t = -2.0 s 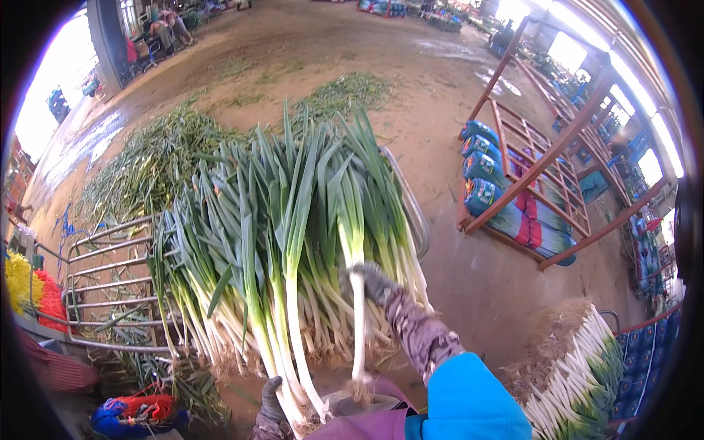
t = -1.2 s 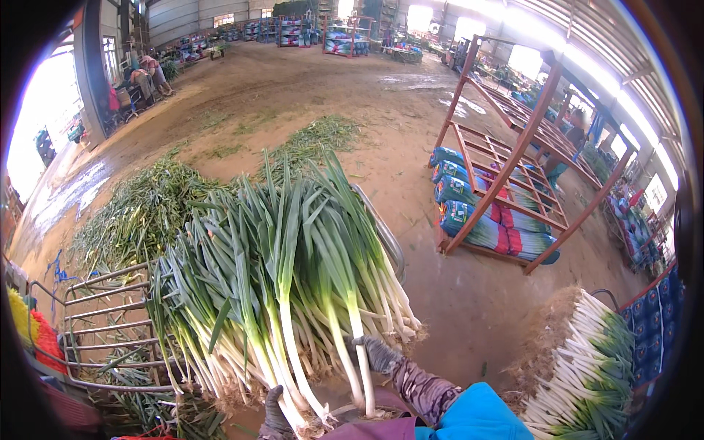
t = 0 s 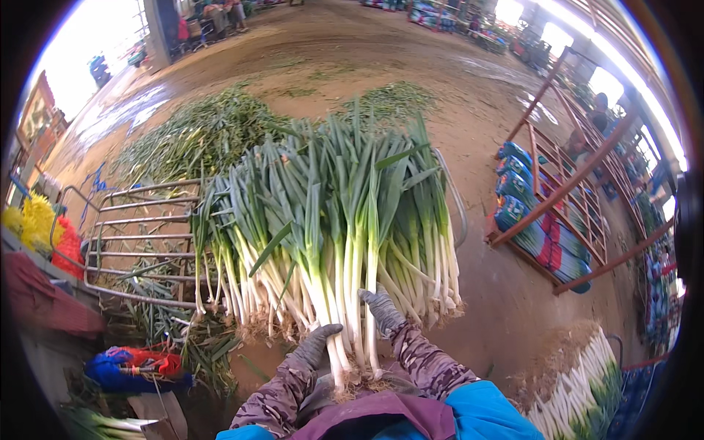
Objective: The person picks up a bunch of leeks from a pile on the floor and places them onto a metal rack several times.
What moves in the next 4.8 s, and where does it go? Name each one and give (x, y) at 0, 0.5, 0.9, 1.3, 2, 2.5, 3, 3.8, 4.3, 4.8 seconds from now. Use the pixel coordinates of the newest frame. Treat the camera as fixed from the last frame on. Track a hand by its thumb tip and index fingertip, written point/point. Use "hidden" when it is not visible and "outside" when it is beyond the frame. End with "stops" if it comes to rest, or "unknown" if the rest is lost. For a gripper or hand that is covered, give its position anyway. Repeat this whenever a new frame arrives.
large bunch of leeks: (345, 253) (344, 228) (348, 229) (352, 231) (286, 326) outside hidden hidden hidden hidden
left hand: (340, 326)/(346, 327) (351, 321)/(331, 303) (349, 321)/(322, 306) (349, 327)/(325, 310) (340, 373)/(302, 334) outside/(220, 415) outside/(138, 427) outside outside outside
right hand: (359, 287)/(360, 284) (352, 292)/(347, 293) (349, 289)/(337, 293) (360, 278)/(346, 281) (350, 310)/(336, 300) (233, 417)/(223, 383) (124, 419)/(124, 402) unknown

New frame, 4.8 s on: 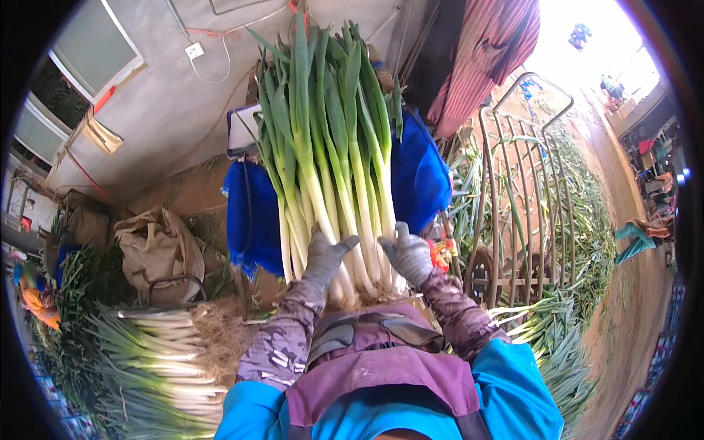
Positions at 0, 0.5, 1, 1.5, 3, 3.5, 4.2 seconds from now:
left hand: (353, 237)/(331, 219) (349, 243)/(328, 220) (349, 214)/(313, 208) (345, 211)/(325, 189) (382, 216)/(381, 196) (388, 218)/(384, 204) (361, 201)/(370, 178)
right hand: (381, 238)/(399, 228) (377, 245)/(392, 249) (386, 216)/(401, 194) (380, 226)/(387, 198) (385, 158)/(401, 138) (327, 116)/(342, 95) (371, 240)/(379, 213)

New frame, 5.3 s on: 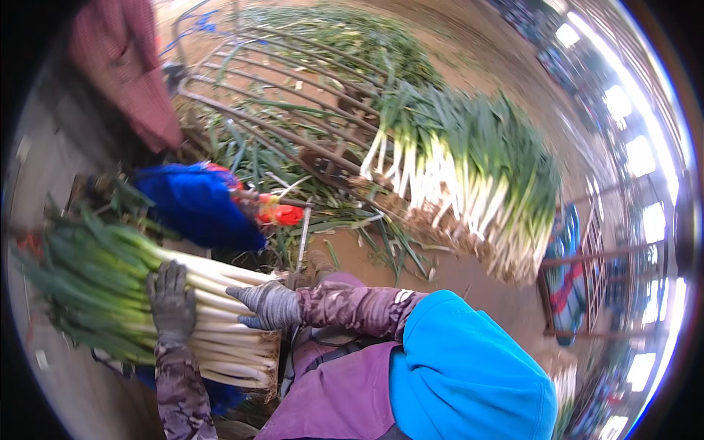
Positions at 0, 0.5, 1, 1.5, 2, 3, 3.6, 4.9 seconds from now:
small bunch of leeks: hidden (481, 182) (481, 182) (486, 182) (486, 187) (498, 174) (505, 168) (519, 152)
left hand: (191, 289)/(182, 266) (177, 294)/(166, 275) (368, 334)/(360, 326) (393, 313)/(383, 309) (378, 263)/(371, 258) (504, 213)/(492, 209) (513, 209)/(498, 205) (517, 187)/(513, 194)
right hand: (247, 319)/(234, 288) (405, 272)/(408, 268) (469, 237)/(468, 240) (467, 221)/(467, 227) (462, 225)/(462, 237) (503, 192)/(488, 192) (507, 180)/(490, 183) (479, 203)/(481, 202)

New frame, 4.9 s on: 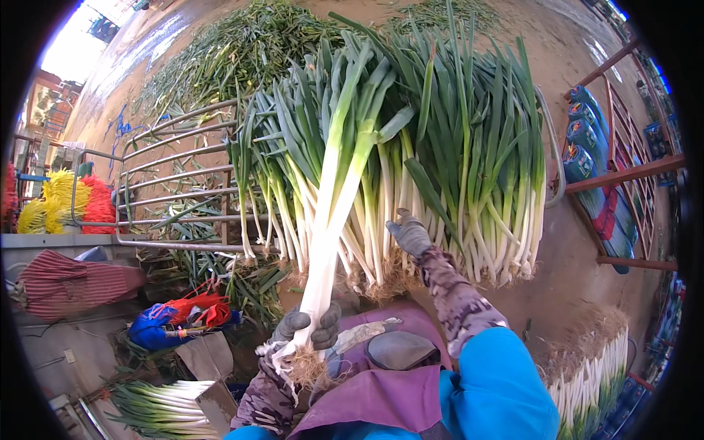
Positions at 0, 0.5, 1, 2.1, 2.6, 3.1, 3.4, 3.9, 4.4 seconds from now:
small bunch of leeks: (343, 181) (340, 193) (344, 194) (201, 368) (152, 430) (166, 435) (169, 431) (174, 415) (176, 416)
left hand: (306, 315)/(342, 292) (321, 313)/(347, 293) (362, 318)/(341, 280) outside/(264, 423) outside/(207, 435) (209, 423)/(212, 425) (208, 416)/(211, 418) (205, 415)/(207, 418) (203, 416)/(205, 417)
right hand: (391, 224)/(402, 214) (371, 261)/(366, 262) (357, 271)/(348, 265) (204, 394)/(201, 382) outside/(155, 437) (169, 439)/(169, 432) (139, 433)/(131, 421) (192, 434)/(184, 427) (148, 419)/(142, 416)

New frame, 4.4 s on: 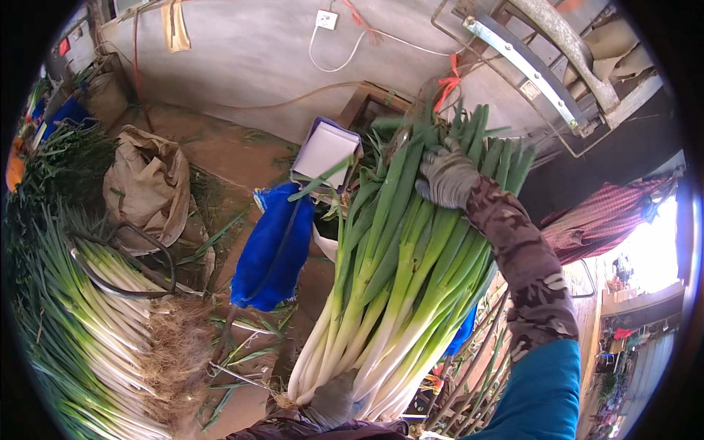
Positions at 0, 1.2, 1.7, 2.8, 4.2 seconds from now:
small bunch of leeks: (377, 258) (387, 288) (394, 290) (380, 304) (400, 297)
left hand: (370, 394)/(358, 372) (373, 333)/(355, 287) (375, 333)/(359, 287) (375, 339)/(358, 293) (400, 299)/(377, 259)
right hand: (420, 186)/(427, 167) (375, 364)/(370, 347) (396, 339)/(392, 326) (376, 388)/(384, 391) (378, 390)/(392, 387)

